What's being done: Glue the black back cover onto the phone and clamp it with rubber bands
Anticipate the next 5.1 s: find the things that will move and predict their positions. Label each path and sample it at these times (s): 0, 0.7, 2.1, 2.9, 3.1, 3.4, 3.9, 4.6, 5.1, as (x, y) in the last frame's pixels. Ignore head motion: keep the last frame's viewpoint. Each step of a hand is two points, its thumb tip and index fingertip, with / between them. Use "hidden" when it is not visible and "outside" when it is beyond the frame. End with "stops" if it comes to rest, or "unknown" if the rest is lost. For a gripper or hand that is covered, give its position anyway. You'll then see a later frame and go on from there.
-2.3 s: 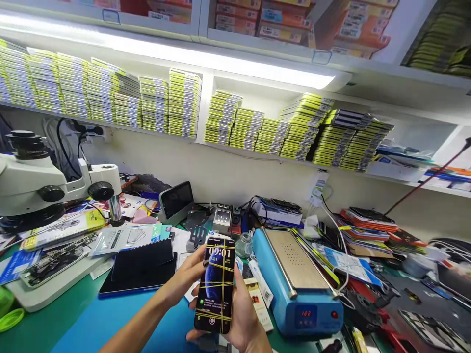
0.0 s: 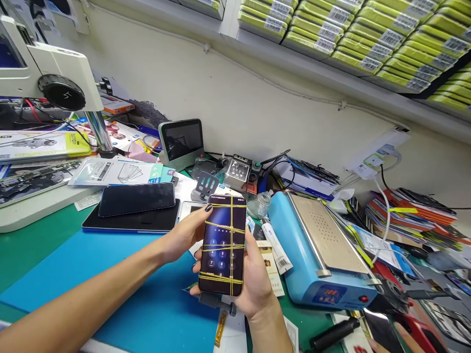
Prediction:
black phone wrapped in yellow rubber bands: (223, 245) (223, 250) (225, 255) (223, 254) (224, 255) (223, 256) (223, 257) (95, 287) (127, 248)
small yellow squeeze bottle: hidden hidden hidden hidden hidden hidden hidden (209, 285) outside
left hand: (216, 208)/(233, 228) (218, 213)/(229, 225) (228, 240)/(236, 217) (225, 228)/(234, 211) (222, 229)/(235, 213) (223, 228)/(236, 215) (220, 220)/(234, 229) (40, 260)/(115, 233) (76, 219)/(143, 206)
right hand: (242, 224)/(204, 240) (241, 231)/(203, 244) (254, 226)/(210, 241) (242, 227)/(212, 229) (242, 228)/(212, 231) (243, 228)/(206, 243) (247, 229)/(202, 249) (227, 286)/(208, 268) outside

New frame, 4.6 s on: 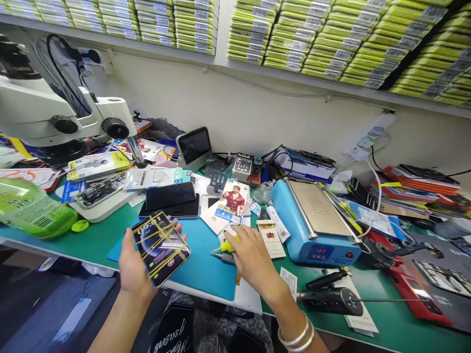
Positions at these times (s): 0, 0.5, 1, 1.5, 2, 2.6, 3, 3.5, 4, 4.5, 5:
black phone wrapped in yellow rubber bands: (160, 247) (176, 221) (183, 225) (182, 225) (168, 211) (175, 213) (175, 212) (154, 230) (158, 240) (152, 243) (136, 237)
small yellow squeeze bottle: (227, 246) (218, 280) (216, 293) (218, 296) (219, 290) (220, 293) (222, 291) (254, 234) stops
silver SIM tray: hidden hidden hidden hidden hidden hidden hidden hidden hidden (176, 265) (191, 254)
left hand: (131, 231)/(163, 217) (149, 206)/(180, 198) (151, 206)/(186, 198) (150, 206)/(183, 199) (161, 191)/(184, 185) (181, 196)/(195, 190) (183, 197)/(198, 189) (124, 219)/(154, 204) (119, 233)/(155, 218) (119, 234)/(156, 221) (120, 225)/(136, 219)
right hand: (240, 248)/(226, 237) (217, 289)/(208, 260) (212, 301)/(201, 272) (214, 305)/(202, 275) (219, 296)/(208, 269) (221, 298)/(214, 274) (223, 294)/(215, 270) (254, 238)/(255, 228) (184, 266)/(188, 261) (168, 259)/(176, 263) (192, 252)/(190, 255)

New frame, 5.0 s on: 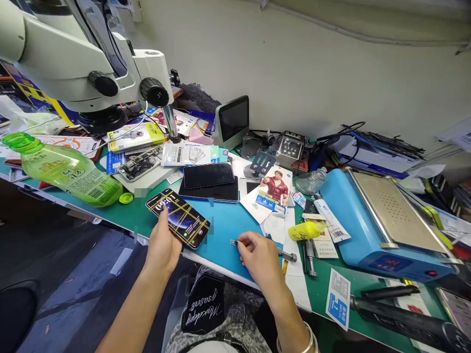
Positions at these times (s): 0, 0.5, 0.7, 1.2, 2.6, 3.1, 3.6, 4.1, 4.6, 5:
black phone wrapped in yellow rubber bands: (178, 218) (181, 231) stops
dark phone with cracked screen: (208, 176) (208, 176) (208, 176) (216, 176) (297, 222) (286, 199) (289, 197) (291, 194) (270, 163) (248, 195)
small yellow squeeze bottle: (305, 230) (305, 230) (308, 230) (329, 263) (323, 288) (311, 274) (312, 275) (313, 273) (314, 245) (306, 240)
left hand: (166, 206)/(179, 200) (172, 235)/(175, 249) (181, 238)/(175, 265) (234, 182)/(234, 170) (301, 239)/(436, 237) (307, 241)/(359, 232) (317, 239)/(345, 226) (323, 240)/(342, 227) (295, 212)/(315, 189) (261, 220)/(278, 197)
right hand: (238, 243)/(236, 246) (312, 241)/(328, 236) (310, 226)/(312, 218) (341, 257)/(334, 237) (346, 308)/(323, 281) (329, 283)/(311, 269) (333, 282)/(318, 270) (344, 276)/(325, 286) (332, 246)/(318, 242) (330, 236)/(322, 225)

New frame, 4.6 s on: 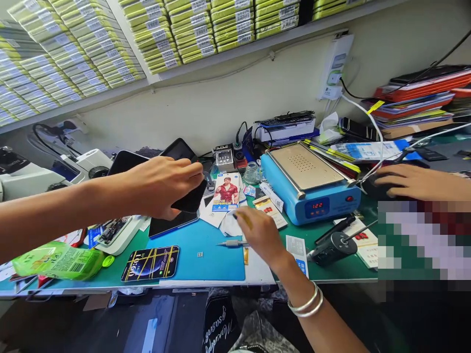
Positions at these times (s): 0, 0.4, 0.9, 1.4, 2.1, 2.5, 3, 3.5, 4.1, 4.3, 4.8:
dark phone with cracked screen: (162, 183) (180, 208) (176, 222) (176, 220) (171, 215) (173, 212) (162, 209) (172, 206) (175, 211) stops
black SIM tray: hidden hidden hidden (188, 227) (184, 217) hidden hidden hidden hidden hidden hidden
left hand: (185, 205)/(197, 184) (187, 221)/(199, 199) (184, 237)/(197, 211) (178, 230)/(186, 210) (173, 226)/(179, 207) (179, 228)/(184, 207) (180, 211)/(184, 207) (189, 209)/(191, 209) (187, 225)/(191, 206) (186, 226)/(190, 206) (188, 221)/(192, 204)
right hand: (238, 214)/(234, 216) (250, 207)/(244, 202) (199, 234)/(201, 235) (183, 228)/(194, 224) (177, 218)/(187, 216) unknown

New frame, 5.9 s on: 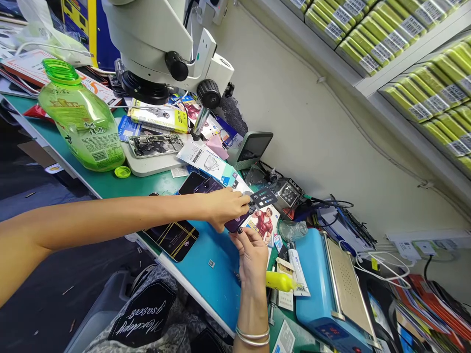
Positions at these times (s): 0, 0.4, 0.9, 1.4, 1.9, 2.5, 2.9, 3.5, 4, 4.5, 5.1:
dark phone with cracked screen: (223, 204) (225, 212) (224, 210) (222, 211) (221, 209) (221, 208) (218, 206) (213, 200) (212, 197) stops
black SIM tray: hidden hidden hidden hidden hidden hidden hidden (234, 234) (238, 236) (242, 238) (238, 252)
left hand: (224, 227)/(242, 212) (222, 228)/(239, 213) (221, 225)/(244, 216) (223, 228)/(244, 217) (222, 226)/(242, 215) (225, 226)/(240, 212) (224, 224)/(240, 211) (216, 216)/(228, 205) (214, 213)/(232, 200) (220, 221)/(225, 217) (219, 241)/(210, 244)
right hand: (239, 227)/(240, 229) (236, 230)/(240, 230) (241, 235)/(245, 236) (240, 241)/(249, 248) (240, 238)/(244, 235) (240, 236)/(239, 231) (235, 235)/(237, 228) (236, 238)/(230, 239) (226, 242)/(219, 248) (244, 238)/(236, 235) (240, 254)/(235, 254)

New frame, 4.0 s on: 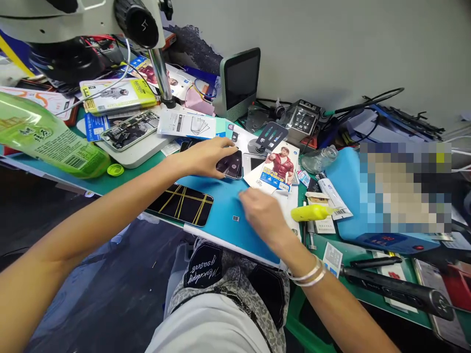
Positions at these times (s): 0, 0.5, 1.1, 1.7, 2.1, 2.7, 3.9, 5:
silver SIM tray: (235, 219) (235, 219) (235, 219) (235, 219) (235, 219) (235, 219) (253, 228) (249, 271)
black SIM tray: (254, 186) (258, 186) (259, 201) (251, 195) (246, 204) (242, 209) (246, 225) (242, 271)
small white SIM card: hidden (235, 200) (241, 197) (245, 195) stops
left hand: (222, 173)/(236, 153) (225, 177)/(231, 171) (237, 197)/(230, 203) (244, 196)/(242, 200) (253, 203)/(246, 207) (246, 211)/(241, 213) (252, 226)/(247, 218) (249, 271)/(238, 261)
right hand: (245, 196)/(240, 204) (259, 185)/(250, 186) (262, 201)/(258, 203) (253, 196)/(250, 195) (250, 202)/(247, 201) (246, 223)/(243, 215) (255, 228)/(251, 223) (248, 270)/(248, 268)

